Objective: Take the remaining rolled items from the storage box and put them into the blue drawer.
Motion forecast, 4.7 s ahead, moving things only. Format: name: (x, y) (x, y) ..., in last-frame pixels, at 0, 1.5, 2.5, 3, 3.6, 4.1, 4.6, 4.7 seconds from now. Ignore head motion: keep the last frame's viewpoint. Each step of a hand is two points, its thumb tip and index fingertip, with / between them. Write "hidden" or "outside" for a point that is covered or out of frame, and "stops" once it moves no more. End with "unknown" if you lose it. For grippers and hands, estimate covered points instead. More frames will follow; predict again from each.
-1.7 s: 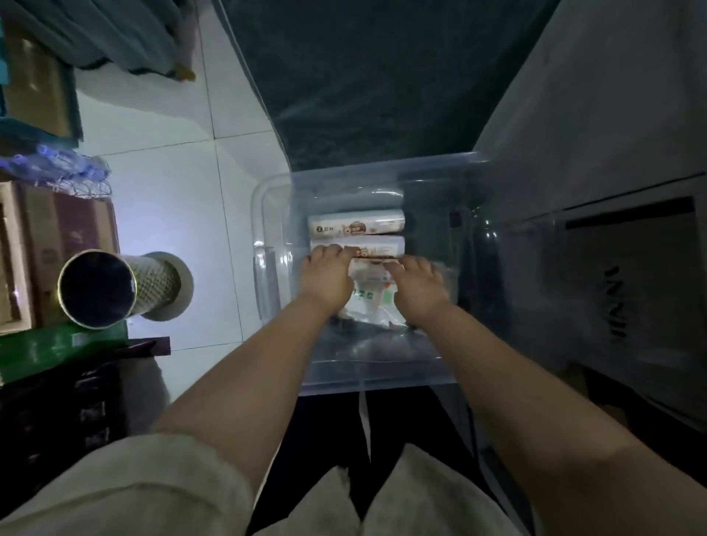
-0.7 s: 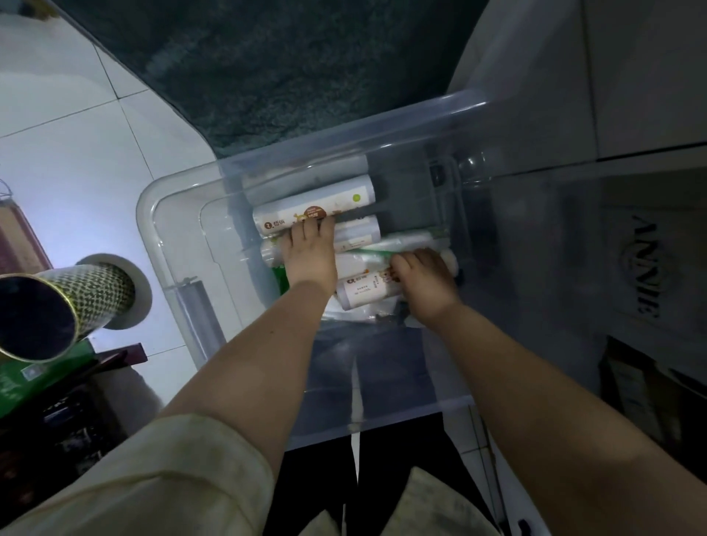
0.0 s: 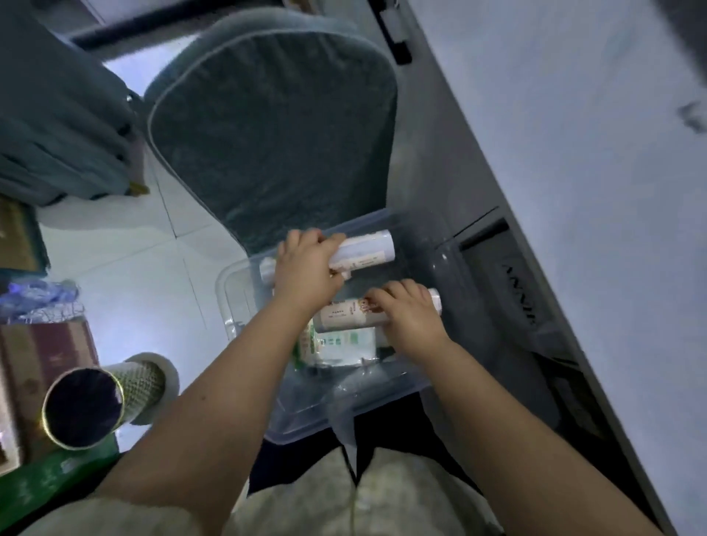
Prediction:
white labeled bag roll: (328, 256) outside outside hidden outside outside outside outside
white labeled bag roll: (376, 311) outside outside outside outside outside outside outside
left hand: (341, 273)/(341, 232) outside unknown
right hand: (394, 324)/(370, 296) outside outside unknown

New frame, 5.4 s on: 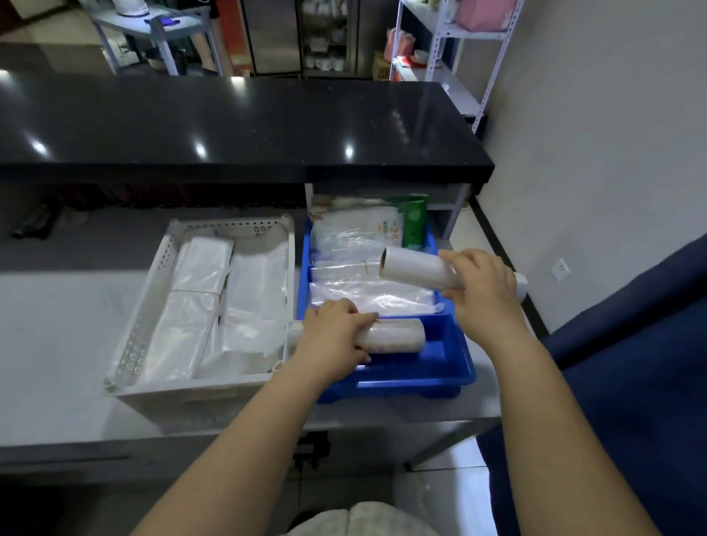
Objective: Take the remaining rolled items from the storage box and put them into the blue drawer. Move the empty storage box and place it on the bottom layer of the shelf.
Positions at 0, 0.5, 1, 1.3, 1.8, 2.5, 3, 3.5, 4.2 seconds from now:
plain white plastic roll: (451, 274) (415, 294) (368, 342) (361, 343) (349, 345) stops
left hand: (372, 352)/(376, 309) (319, 316)/(329, 289) (311, 294)/(311, 266) (320, 299)/(317, 273) (270, 277)/(268, 248) outside outside outside outside
right hand: (448, 288)/(443, 250) (410, 306)/(406, 273) (371, 353)/(355, 322) (356, 333)/(350, 305) (294, 289)/(284, 266) outside outside outside outside

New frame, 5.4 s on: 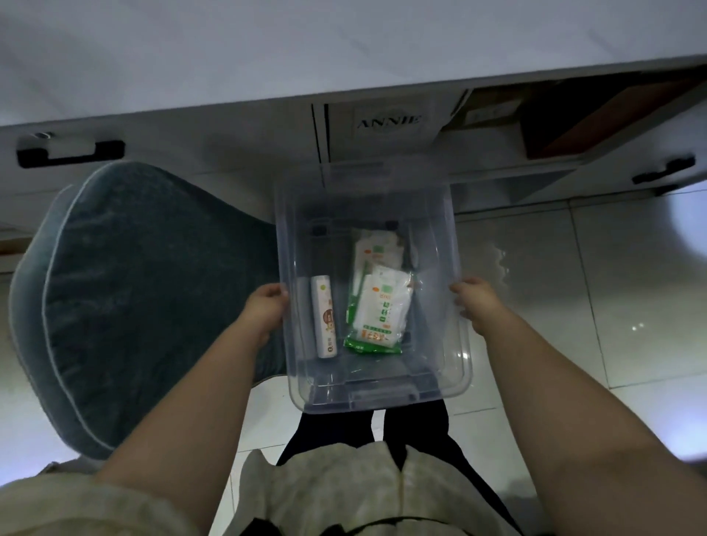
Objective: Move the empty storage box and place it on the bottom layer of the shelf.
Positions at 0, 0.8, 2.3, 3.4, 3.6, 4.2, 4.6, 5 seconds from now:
clear plastic storage box: (373, 290) outside outside outside outside outside outside outside
left hand: (287, 292)/(290, 289) outside outside outside outside outside outside outside
right hand: (451, 287)/(450, 280) outside outside outside outside outside outside outside

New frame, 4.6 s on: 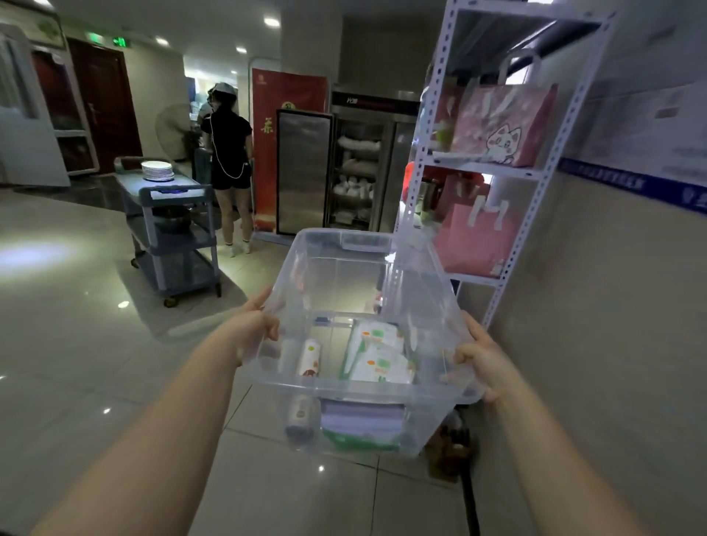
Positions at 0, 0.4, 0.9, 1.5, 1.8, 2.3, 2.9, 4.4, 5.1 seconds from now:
clear plastic storage box: (362, 340) (324, 287) (284, 249) (305, 227) (322, 226) (334, 235) (340, 261) (371, 293) (378, 288)
left hand: (275, 339)/(276, 289) (265, 285)/(264, 257) (241, 249)/(239, 230) (272, 220)/(274, 209) (294, 214)/(298, 205) (310, 219)/(321, 215) (325, 240)/(336, 241) (369, 266)/(370, 268) (372, 265)/(378, 266)
right hand: (455, 364)/(446, 312) (381, 296)/(379, 270) (326, 253)/(327, 236) (331, 231)/(337, 221) (342, 233)/(348, 228) (338, 233)/(351, 229) (328, 251)/(345, 247) (355, 283)/(356, 288) (362, 280)/(364, 285)

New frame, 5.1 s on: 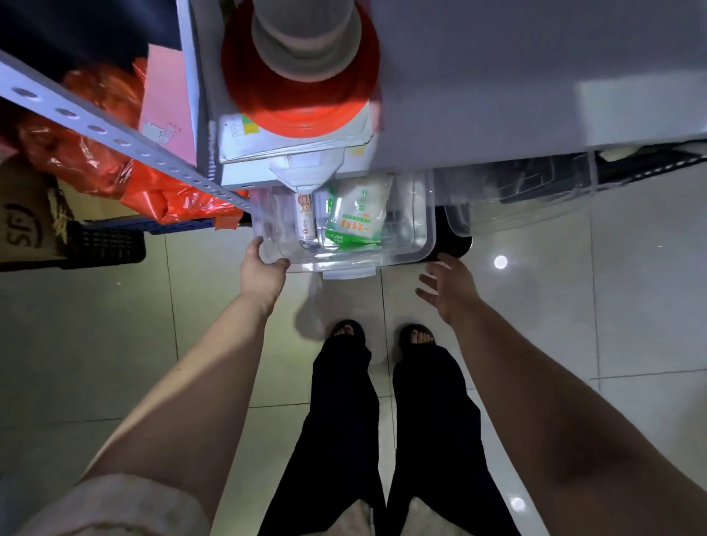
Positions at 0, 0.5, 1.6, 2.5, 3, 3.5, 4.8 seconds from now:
clear plastic box lid: (517, 193) (517, 193) (517, 192) (459, 217) (489, 237) (457, 255) (347, 221)
left hand: (285, 260)/(261, 239) (480, 227)/(484, 208) (527, 216)/(527, 196) (486, 281)/(478, 237) (453, 291)/(441, 236) (399, 322)/(391, 256) (272, 247)/(251, 221)
right hand: (429, 267)/(433, 255) (579, 292)/(569, 284) (475, 237)/(460, 236) (489, 265)/(489, 262) (552, 316)/(552, 297) (518, 351)/(535, 339) (415, 256)/(432, 223)

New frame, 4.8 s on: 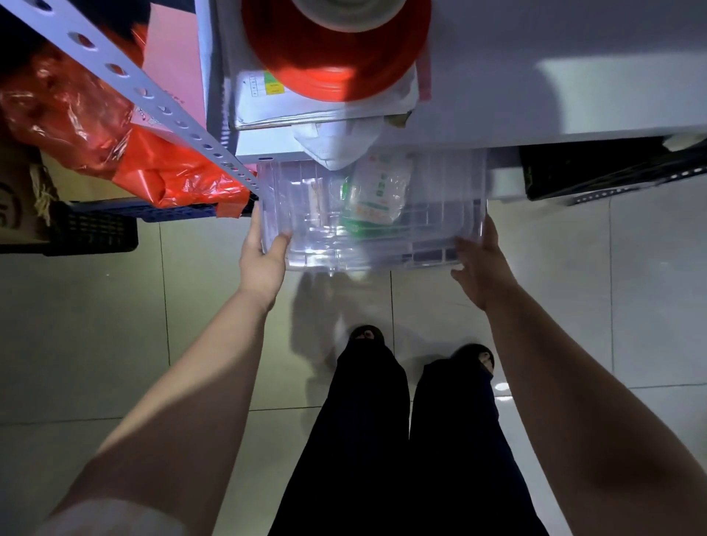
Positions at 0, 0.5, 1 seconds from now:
clear plastic storage box: (370, 216) (379, 214) (387, 207)
clear plastic box lid: (373, 208) (380, 205) (390, 199)
left hand: (288, 233)/(265, 202) (288, 240)/(293, 237) (297, 220)/(300, 236)
right hand: (451, 250)/(471, 214) (464, 244)/(462, 233) (474, 239)/(472, 237)

